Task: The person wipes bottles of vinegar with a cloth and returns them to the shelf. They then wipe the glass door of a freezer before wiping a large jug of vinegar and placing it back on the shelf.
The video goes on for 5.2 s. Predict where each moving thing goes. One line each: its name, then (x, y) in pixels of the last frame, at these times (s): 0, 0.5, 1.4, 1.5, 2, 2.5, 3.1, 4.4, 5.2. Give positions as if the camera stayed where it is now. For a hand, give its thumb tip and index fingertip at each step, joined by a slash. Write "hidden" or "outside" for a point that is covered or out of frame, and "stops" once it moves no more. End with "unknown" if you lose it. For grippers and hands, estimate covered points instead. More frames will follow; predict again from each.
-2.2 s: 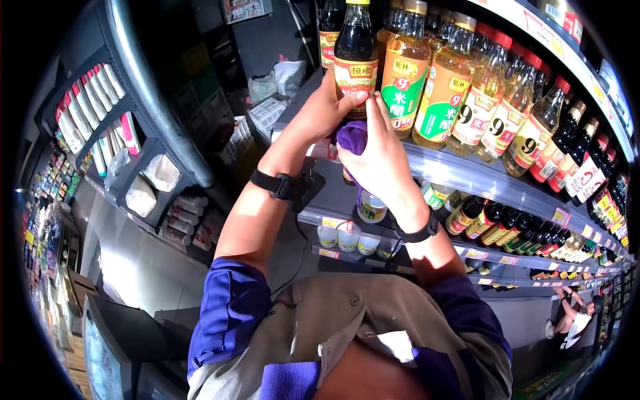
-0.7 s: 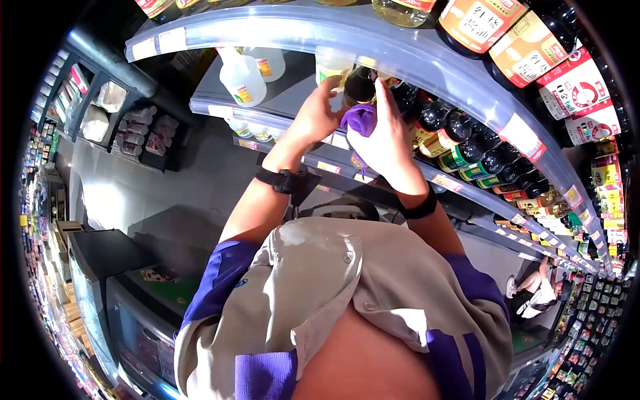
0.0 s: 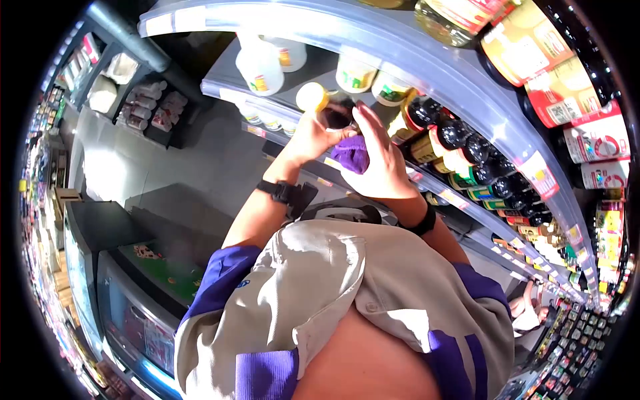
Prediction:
purple cloth: (351, 154) (230, 126) (117, 10) (125, 8) (126, 17) (129, 29) (142, 53) (239, 51) (188, 72)
dark vinegar bottle with yellow cap: (335, 113) (186, 86) hidden hidden hidden hidden outside stops
left hand: (353, 130)/(347, 105) (216, 110)/(192, 82) unknown
right hand: (345, 161)/(360, 105) (227, 136)/(216, 76) unknown

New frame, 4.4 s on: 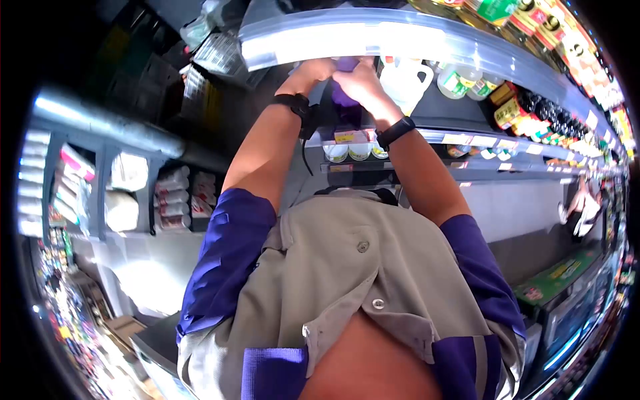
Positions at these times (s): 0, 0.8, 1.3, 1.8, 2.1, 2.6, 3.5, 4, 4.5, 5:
purple cloth: (345, 85) (321, 121) (280, 177) (145, 87) (163, 20) outside (212, 16) (221, 25) (250, 18) (304, 17)
dark vinegar bottle with yellow cap: hidden (295, 90) (228, 143) (108, 55) outside outside outside outside outside outside
left hand: (335, 66)/(341, 53) (326, 92)/(321, 83) (265, 148)/(226, 126) (143, 39)/(128, 16) outside outside outside outside outside outside
right hand: (334, 69)/(362, 54) (320, 129)/(332, 82) (273, 189)/(257, 124) (159, 101)/(125, 27) (169, 34)/outside (202, 15)/outside (221, 27)/outside (224, 37)/outside (250, 30)/outside (295, 24)/outside

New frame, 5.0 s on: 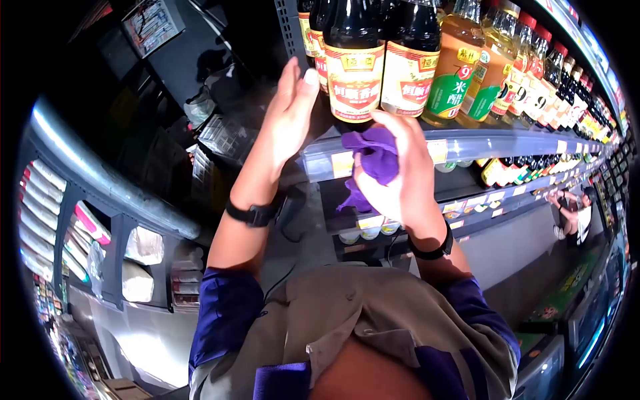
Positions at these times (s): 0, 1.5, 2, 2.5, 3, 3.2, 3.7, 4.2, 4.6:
purple cloth: (374, 156) (427, 143) (444, 152) (540, 146) (523, 153) (495, 153) (613, 119) hidden hidden
left hand: (311, 70)/(294, 61) (415, 187)/(402, 154) (433, 163)/(429, 153) (530, 153)/(530, 146) (513, 166)/(519, 151) (488, 162)/(486, 152) unknown
right hand: (362, 157)/(376, 109) (407, 151)/(433, 116) (456, 174)/(467, 146) (543, 156)/(551, 143) (522, 164)/(530, 144) (499, 162)/(499, 137) unknown

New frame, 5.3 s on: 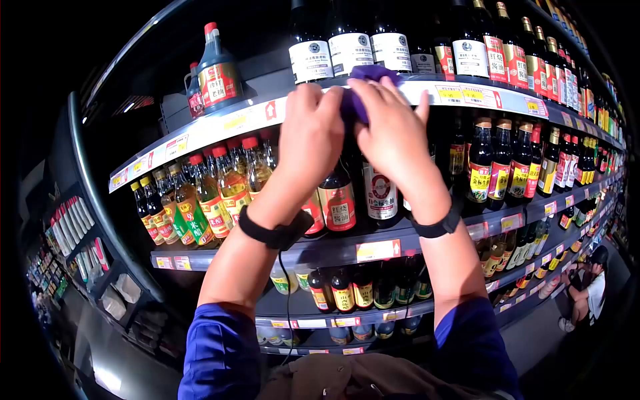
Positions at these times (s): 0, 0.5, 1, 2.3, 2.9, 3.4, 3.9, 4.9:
purple cloth: (366, 88) (353, 88) (255, 214) (207, 262) (254, 285) (266, 327) (273, 325) (200, 319)
left hand: (332, 110)/(339, 87) (311, 128)/(321, 100) (256, 234)/(247, 215) (210, 278)/(206, 271) (255, 303)/(253, 295) (263, 329)/(258, 323) (271, 326)/(267, 323) (202, 323)/(205, 324)
right hand: (364, 118)/(356, 82) (340, 118)/(331, 86) (269, 225)/(247, 208) (205, 280)/(197, 267) (254, 300)/(243, 284) (271, 331)/(264, 313) (280, 328)/(272, 320) (200, 319)/(198, 312)

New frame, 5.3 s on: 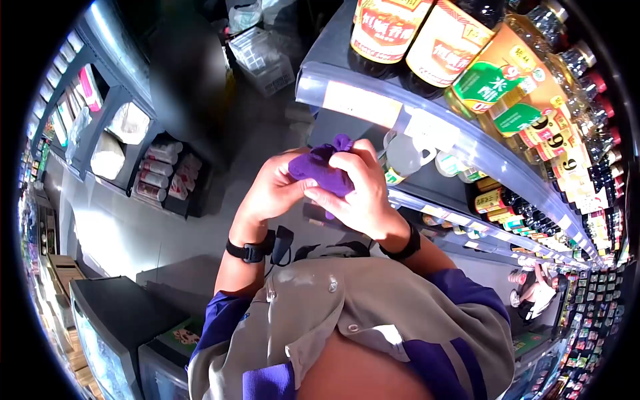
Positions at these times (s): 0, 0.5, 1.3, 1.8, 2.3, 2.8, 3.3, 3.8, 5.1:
purple cloth: (322, 168) (345, 132) (268, 52) (277, 2) (319, 8) (318, 8) (309, 13) outside (317, 8)
left hand: (319, 178)/(322, 169) (344, 145)/(331, 126) (271, 66)/(281, 43) (309, 12)/outside outside outside outside outside outside
right hand: (307, 188)/(330, 159) (325, 130)/(356, 123) (250, 38)/(259, 7) (278, 8)/outside outside (325, 1)/outside (318, 7)/outside outside (322, 4)/outside

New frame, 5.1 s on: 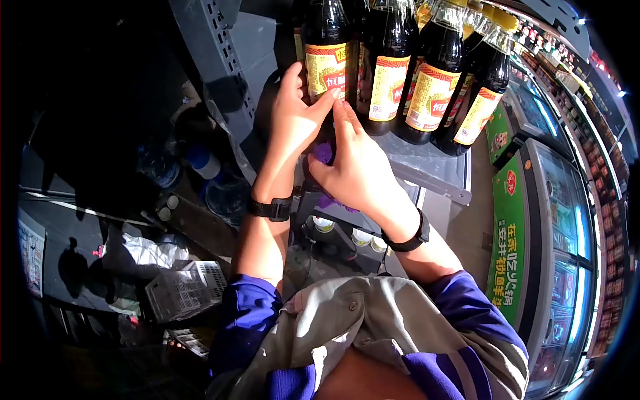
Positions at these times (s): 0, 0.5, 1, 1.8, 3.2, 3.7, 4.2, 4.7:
purple cloth: (325, 165) (332, 203) (362, 239) (420, 221) (422, 221) (463, 167) (477, 151) (472, 106)
dark vinegar bottle with yellow cap: (326, 60) (329, 74) (329, 74) hidden hidden hidden hidden hidden
left hand: (337, 87)/(307, 60) (306, 165)/(303, 157) (354, 234)/(352, 224) (423, 234)/(422, 218) (419, 228)/(409, 230) (458, 168)/(451, 165) (479, 178)/(482, 170) (477, 124)/(478, 111)
right hand: (317, 157)/(345, 100) (330, 192)/(333, 161) (366, 221)/(368, 216) (415, 220)/(412, 209) (427, 212)/(421, 216) (467, 162)/(460, 155) (481, 159)/(486, 151) (474, 119)/(477, 108)

